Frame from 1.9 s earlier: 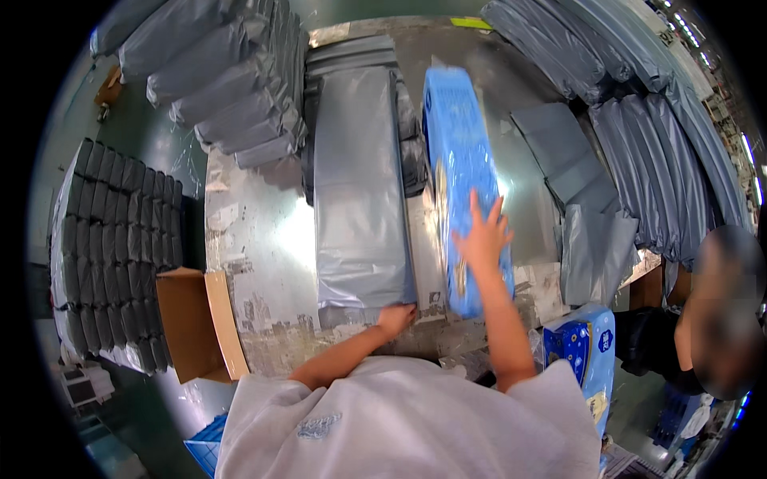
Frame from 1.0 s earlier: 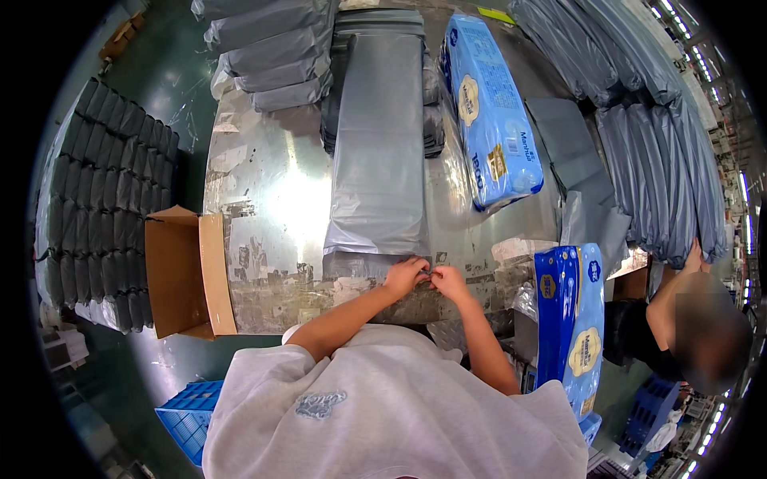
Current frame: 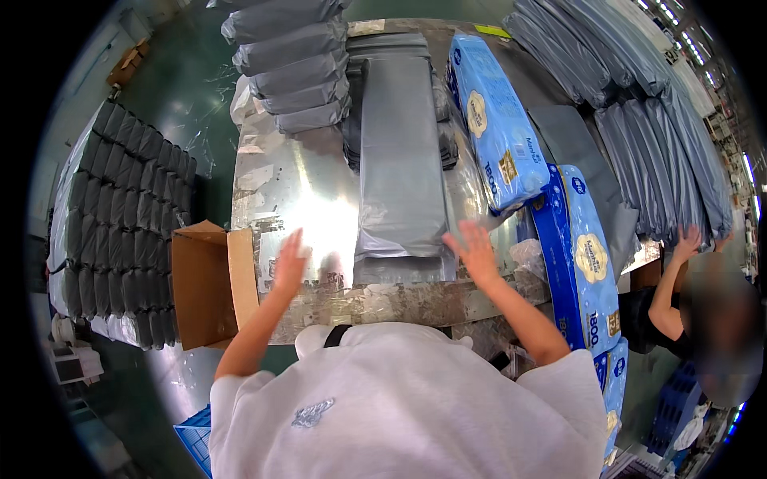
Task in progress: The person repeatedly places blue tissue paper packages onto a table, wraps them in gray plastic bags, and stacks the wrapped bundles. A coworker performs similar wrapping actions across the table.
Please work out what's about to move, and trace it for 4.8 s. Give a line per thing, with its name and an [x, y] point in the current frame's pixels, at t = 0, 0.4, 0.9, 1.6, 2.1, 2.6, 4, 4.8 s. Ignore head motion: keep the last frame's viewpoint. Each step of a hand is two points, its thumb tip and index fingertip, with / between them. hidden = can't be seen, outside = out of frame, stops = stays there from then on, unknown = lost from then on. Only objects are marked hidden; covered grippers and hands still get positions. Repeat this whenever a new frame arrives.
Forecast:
gray plastic-wrapped bundle: [400, 162] [405, 152] [396, 142] [309, 240] [203, 146] [277, 98] [260, 121] [260, 121]
blue tissue paper package: [611, 395] [611, 395] [611, 395] hidden hidden hidden [560, 232] [421, 142]
left hand: [309, 256]/[313, 239] [349, 258]/[365, 247] [358, 203]/[363, 204] [285, 328]/[293, 309] [181, 211]/[193, 197] [247, 128]/[247, 131] [494, 176]/[489, 176] [378, 213]/[380, 206]
right hand: [476, 253]/[462, 235] [460, 255]/[452, 247] [440, 197]/[437, 197] [386, 284]/[380, 277] [245, 167]/[250, 161] [293, 188]/[302, 173] [593, 263]/[582, 252] [447, 196]/[439, 199]

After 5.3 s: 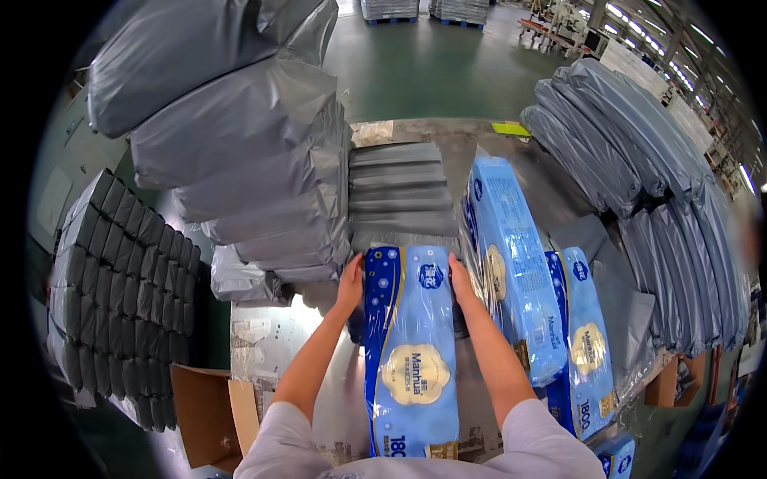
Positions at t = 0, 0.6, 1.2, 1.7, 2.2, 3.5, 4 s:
blue tissue paper package: [410, 353] [412, 322] [401, 348] [407, 362] [407, 362] hidden hidden
gray plastic bag: [403, 234] [400, 237] [403, 244] [403, 252] [405, 248] [409, 342] [409, 337]
left hand: [358, 270]/[361, 257] [387, 244]/[388, 232] [359, 296]/[360, 288] [367, 286]/[363, 265] [361, 286]/[359, 281] [350, 463]/[337, 467] [452, 449]/[449, 444]
right hand: [451, 257]/[443, 258] [462, 259]/[459, 254] [445, 259]/[436, 257] [441, 276]/[440, 274] [459, 295]/[460, 293] [455, 457]/[459, 458] [451, 447]/[447, 449]

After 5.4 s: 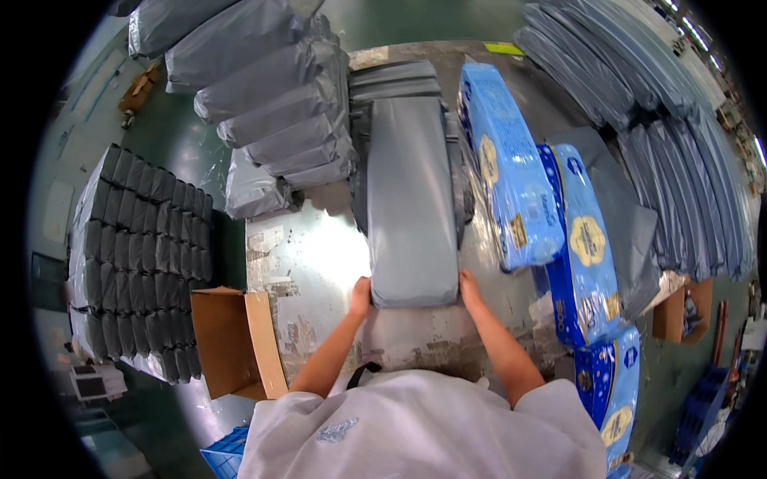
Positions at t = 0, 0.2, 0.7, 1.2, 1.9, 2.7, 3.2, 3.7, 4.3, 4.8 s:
blue tissue paper package: [580, 242] [580, 242] [580, 242] [580, 242] [574, 222] [579, 273] stops
gray plastic bag: [412, 201] [415, 199] [320, 334] [181, 212] [239, 172] stops
blue tissue paper package: [610, 395] [610, 395] [610, 395] [610, 395] [610, 395] [586, 376] [586, 256] [531, 147] [578, 155] [578, 155]
blue tissue paper package: hidden hidden hidden hidden outside outside outside outside [594, 401] [522, 376]
left hand: [370, 278]/[374, 284] [376, 260]/[383, 262] [279, 396]/[297, 386] [177, 289]/[188, 276] [262, 258]/[258, 251] [573, 372]/[572, 365] [594, 223]/[586, 206] [536, 177]/[511, 156] [535, 391]/[529, 378] [499, 371]/[504, 360]
right hand: [457, 268]/[453, 273] [459, 261]/[450, 259] [377, 399]/[380, 372] [217, 250]/[224, 228] [598, 282]/[606, 282] [618, 374]/[614, 385] [655, 283]/[645, 301] [567, 173]/[575, 161] [635, 380]/[627, 391] [550, 384]/[569, 371]

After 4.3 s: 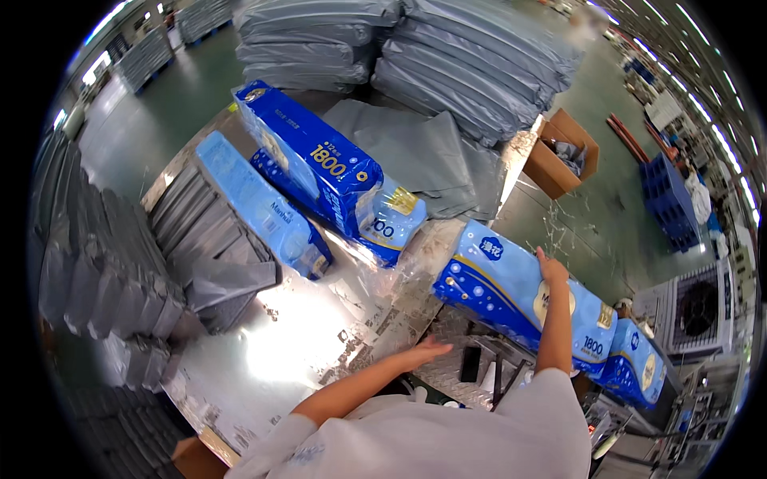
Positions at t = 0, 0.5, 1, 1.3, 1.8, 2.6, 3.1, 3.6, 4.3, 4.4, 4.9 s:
blue tissue paper package: [527, 297] [405, 352] [307, 323] [348, 311] [246, 320] [309, 391] [309, 391] [309, 391] [343, 415] hidden hidden
gray plastic bag: [231, 281] [231, 281] [231, 281] [223, 281] [221, 326] [228, 291] [228, 303] [235, 303] [271, 345] [273, 349] [253, 332]
left hand: [445, 346]/[437, 338] [366, 368]/[372, 354] [269, 350]/[250, 325] [234, 272]/[223, 251] [255, 350]/[245, 334] [233, 350]/[223, 335] [219, 350]/[214, 345] [249, 376]/[252, 377] [316, 438]/[312, 437] [324, 442]/[322, 438] [302, 448]/[304, 456]
right hand: [540, 250]/[549, 262] [420, 343]/[434, 315] [336, 292]/[333, 276] [367, 299]/[364, 284] [248, 263]/[250, 269] [279, 291]/[277, 289] [269, 305]/[273, 302] [311, 333]/[312, 327] [376, 394]/[378, 388] [378, 399]/[381, 394] [370, 395]/[386, 389]

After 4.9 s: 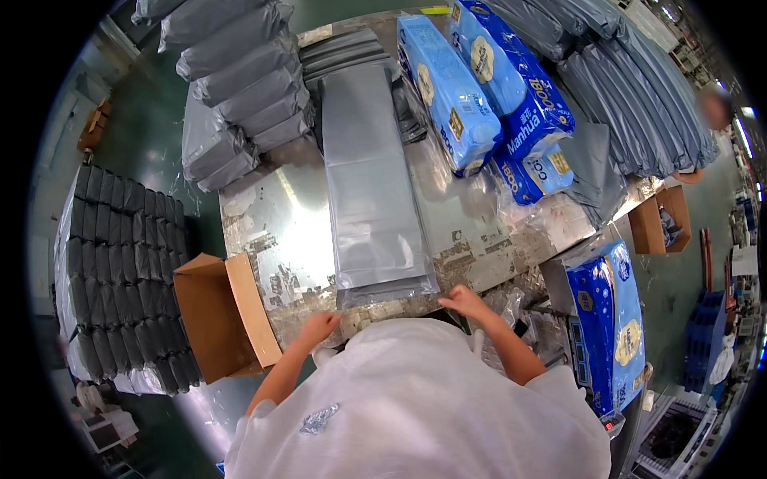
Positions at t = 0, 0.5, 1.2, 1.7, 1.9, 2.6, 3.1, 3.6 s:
gray plastic bag: [373, 186] [368, 184] [368, 182] [367, 160] [359, 159] [261, 262] [145, 134] [183, 122]
left hand: [340, 319]/[332, 329] [422, 290]/[421, 285] [306, 288]/[316, 271] [326, 259]/[329, 261] [330, 231]/[335, 231] [245, 364]/[260, 346] [131, 201]/[146, 192] [228, 182]/[225, 175]
right hand: [442, 302]/[455, 306] [428, 289]/[420, 293] [437, 270]/[414, 265] [432, 235]/[435, 242] [411, 208]/[411, 207] [338, 302]/[335, 287] [175, 134]/[183, 128] [418, 95]/[438, 68]

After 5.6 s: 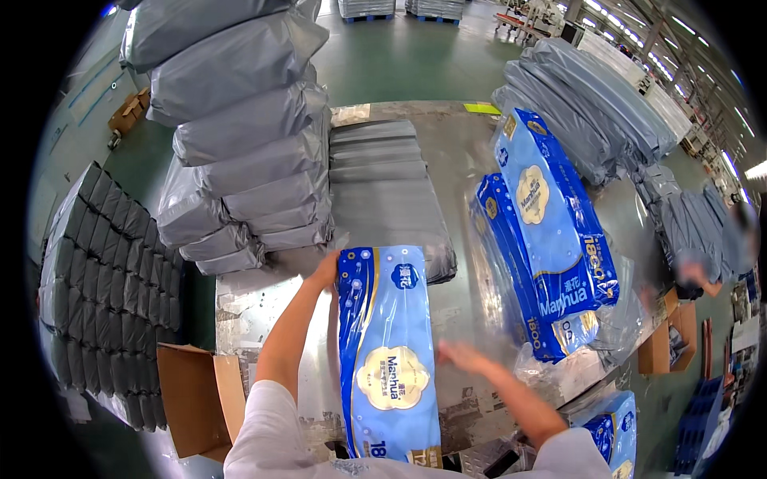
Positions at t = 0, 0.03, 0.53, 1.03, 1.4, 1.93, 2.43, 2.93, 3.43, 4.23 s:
blue tissue paper package: [388, 357] [394, 356] [400, 346] [400, 346] [395, 434] [402, 365] hidden hidden hidden hidden
gray plastic bag: [389, 222] [399, 224] [400, 217] [399, 210] [401, 322] [407, 264] [405, 307] stops
left hand: [353, 261]/[358, 249] [354, 264]/[359, 255] [352, 249]/[351, 240] [353, 268]/[350, 270] [345, 427]/[343, 424] [354, 367]/[348, 361] [396, 416]/[398, 409] [394, 429]/[394, 424] [321, 423]/[318, 414] [216, 435]/[208, 426]
right hand: [445, 343]/[445, 348] [448, 325]/[452, 333] [444, 243]/[444, 242] [444, 275]/[447, 276] [441, 430]/[443, 430] [449, 380]/[455, 382] [441, 421]/[441, 424] [434, 420]/[427, 420] [436, 433]/[429, 435] [453, 424]/[450, 426]

